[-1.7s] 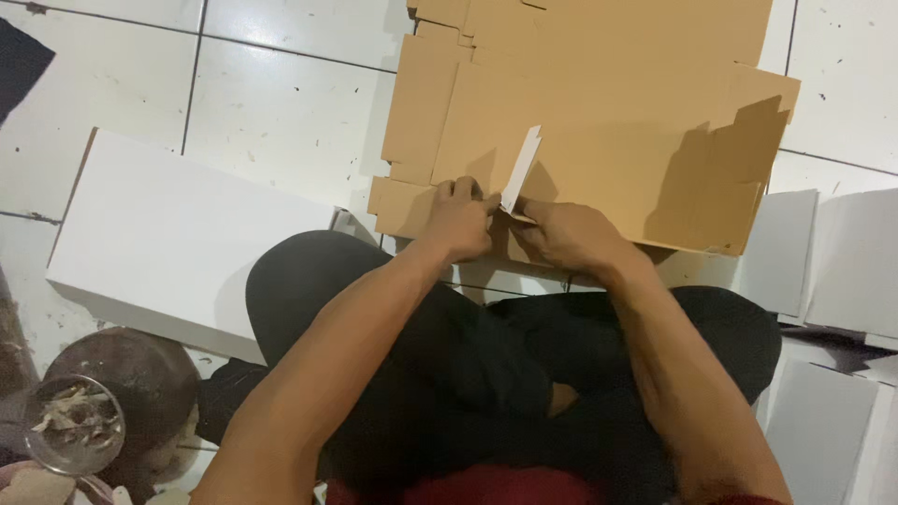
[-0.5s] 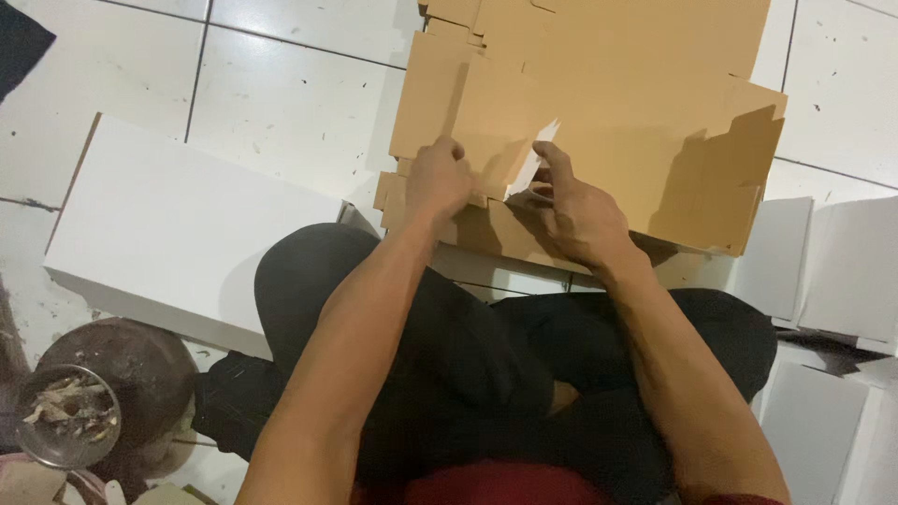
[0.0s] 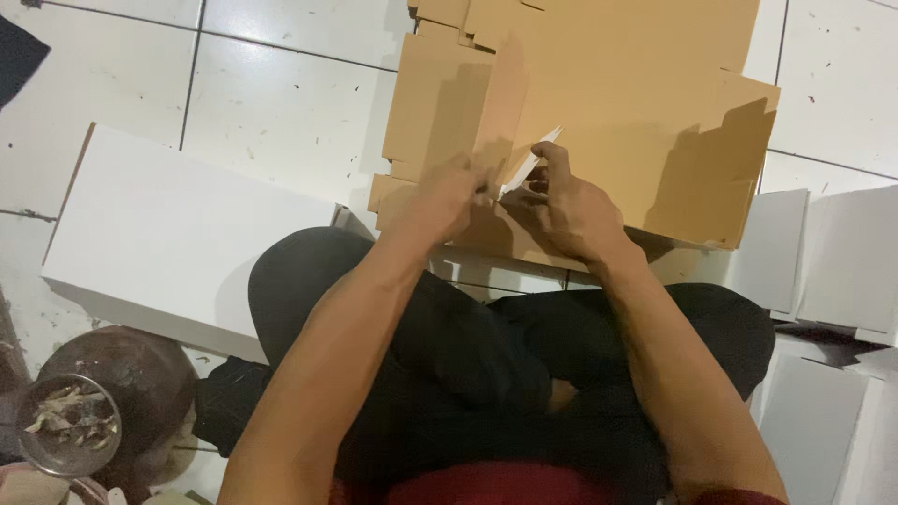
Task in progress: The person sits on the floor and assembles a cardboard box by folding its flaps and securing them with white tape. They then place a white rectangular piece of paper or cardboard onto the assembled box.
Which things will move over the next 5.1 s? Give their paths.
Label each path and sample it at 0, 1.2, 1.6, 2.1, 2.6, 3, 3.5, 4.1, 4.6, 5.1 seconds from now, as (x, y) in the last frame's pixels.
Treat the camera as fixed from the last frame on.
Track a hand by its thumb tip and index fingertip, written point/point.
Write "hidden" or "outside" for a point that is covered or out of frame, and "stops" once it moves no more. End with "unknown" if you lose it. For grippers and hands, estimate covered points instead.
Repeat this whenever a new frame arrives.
brown cardboard box with white exterior: (631, 81) (640, 89) (636, 88) (639, 90) (637, 89) (639, 89) (645, 89) stops
left hand: (468, 197)/(479, 190) (489, 188)/(502, 185) (486, 199)/(483, 202) (487, 190)/(500, 185) (491, 192)/(501, 186) (499, 204)/(502, 185) (495, 176)/(507, 148) (511, 198)/(520, 172) (524, 189)/(513, 161) (488, 205)/(504, 184)
right hand: (548, 206)/(534, 151) (542, 212)/(529, 148) (527, 208)/(530, 136) (530, 212)/(531, 134) (520, 210)/(529, 136) (524, 209)/(530, 135) (526, 208)/(545, 132) (522, 206)/(531, 168) (528, 210)/(526, 182) (535, 211)/(532, 206)

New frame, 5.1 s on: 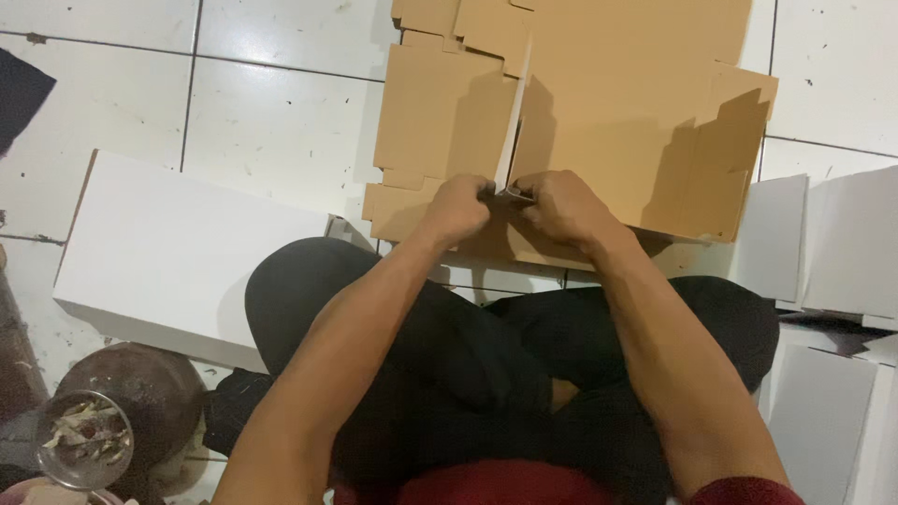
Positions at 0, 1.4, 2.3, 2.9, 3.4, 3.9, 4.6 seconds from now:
brown cardboard box with white exterior: (627, 81) (621, 78) (605, 78) (595, 88) (578, 91) (582, 86) (577, 101)
left hand: (478, 206)/(494, 185) (529, 195)/(504, 170) (488, 201)/(470, 149) (530, 150)/(485, 148) (452, 85)/(413, 70) (443, 68)/(391, 44) (546, 114)/(538, 94)
right hand: (522, 210)/(521, 206) (722, 220)/(700, 226) (682, 201)/(699, 187) (695, 206)/(687, 187) (744, 138)/(751, 143) (739, 119)/(758, 114) (618, 110)/(628, 82)

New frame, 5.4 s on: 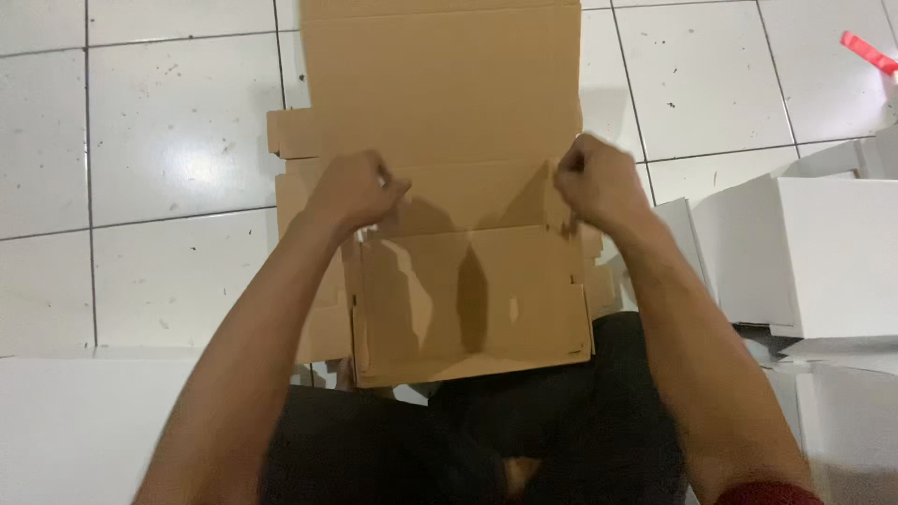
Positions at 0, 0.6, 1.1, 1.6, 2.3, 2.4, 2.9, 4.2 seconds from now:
brown cardboard box with white exterior: (456, 194) (467, 255) (465, 235) (453, 235) (452, 229) (448, 229) (468, 208) (480, 196)
left hand: (397, 184)/(384, 174) (398, 336)/(369, 310) (504, 306)/(489, 282) (559, 237)/(556, 222) (554, 242)/(548, 236) (546, 233)/(544, 232) (569, 238)/(563, 260) (524, 395)/(514, 352)
right hand: (565, 176)/(564, 174) (558, 289)/(558, 290) (552, 297)/(554, 242) (596, 263)/(603, 251) (584, 246)/(586, 210) (571, 236)/(566, 220) (597, 221)/(580, 221) (566, 281)/(562, 269)

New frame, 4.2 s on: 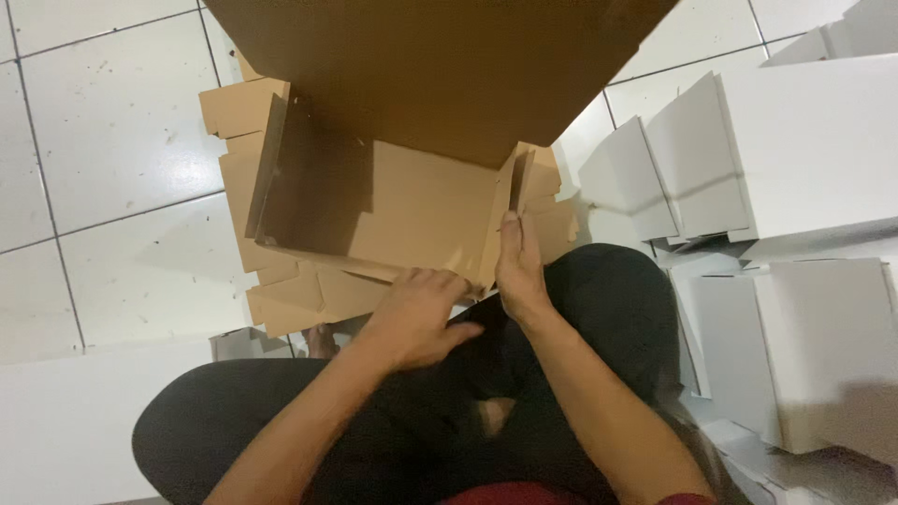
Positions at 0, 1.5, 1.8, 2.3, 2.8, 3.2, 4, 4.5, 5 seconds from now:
brown cardboard box with white exterior: (407, 140) (380, 133) (371, 146) (370, 192) (361, 171) (359, 169) (362, 158) (360, 157) (365, 162)
left hand: (476, 332)/(468, 294) (513, 72)/(478, 49) (449, 135)/(452, 123) (480, 204)/(475, 169) (468, 179)/(470, 172) (463, 173)/(467, 175) (459, 165)/(462, 157) (454, 158)/(458, 153) (459, 174)/(467, 165)
right hand: (509, 216)/(512, 206) (495, 244)/(479, 229) (499, 246)/(488, 220) (502, 185)/(514, 162) (499, 185)/(485, 163) (500, 176)/(491, 163) (505, 165)/(494, 154) stops

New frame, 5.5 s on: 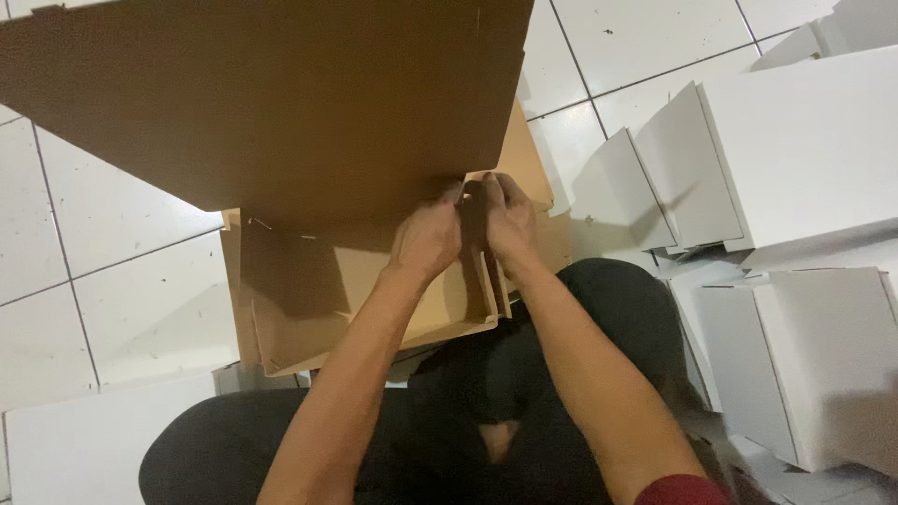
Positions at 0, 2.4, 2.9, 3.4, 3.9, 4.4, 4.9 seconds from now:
brown cardboard box with white exterior: (354, 208) (356, 207) (357, 209) (400, 189) (389, 205) stops
left hand: (454, 213)/(454, 202) (467, 230)/(476, 201) (375, 276)/(371, 244) (316, 304)/(308, 285) (305, 290)/(298, 256) (299, 253)/(296, 231) (299, 260)/(298, 245)
right hand: (495, 178)/(476, 184) (466, 196)/(456, 182) (466, 242)/(464, 197) (506, 209)/(502, 176) (307, 319)/(319, 266) (321, 303)/(328, 277) (335, 293)/(339, 267)

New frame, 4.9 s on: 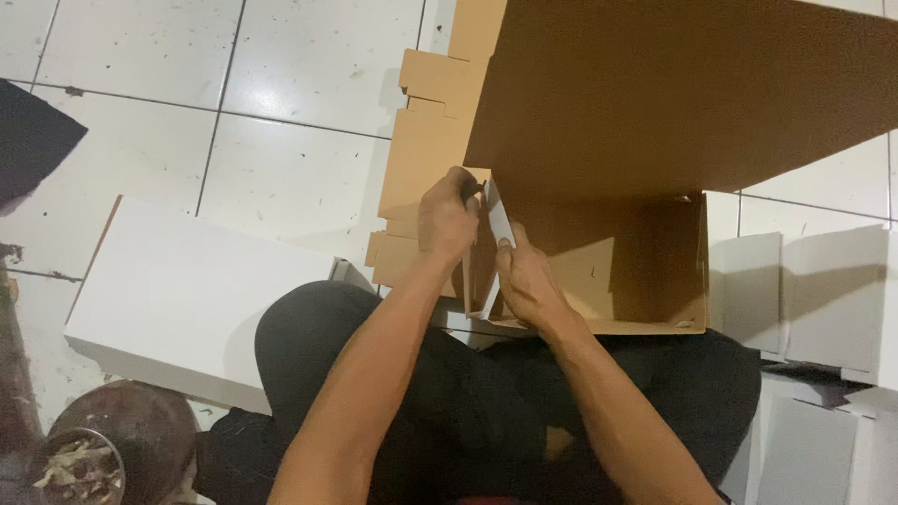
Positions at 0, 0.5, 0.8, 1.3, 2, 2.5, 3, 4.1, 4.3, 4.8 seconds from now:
left hand: (470, 199)/(472, 186) (471, 198)/(471, 187) (466, 192)/(474, 189) (460, 195)/(471, 193) (456, 200)/(470, 195) (456, 198)/(462, 193) (465, 195)/(456, 176) (475, 189)/(475, 188) (476, 190)/(479, 188) (480, 202)/(489, 191)
right hand: (503, 243)/(502, 223) (504, 245)/(501, 229) (506, 244)/(506, 231) (508, 242)/(505, 246) (510, 242)/(503, 240) (507, 243)/(503, 238) (506, 245)/(502, 232) (503, 247)/(500, 208) (500, 249)/(490, 200) (499, 253)/(488, 200)

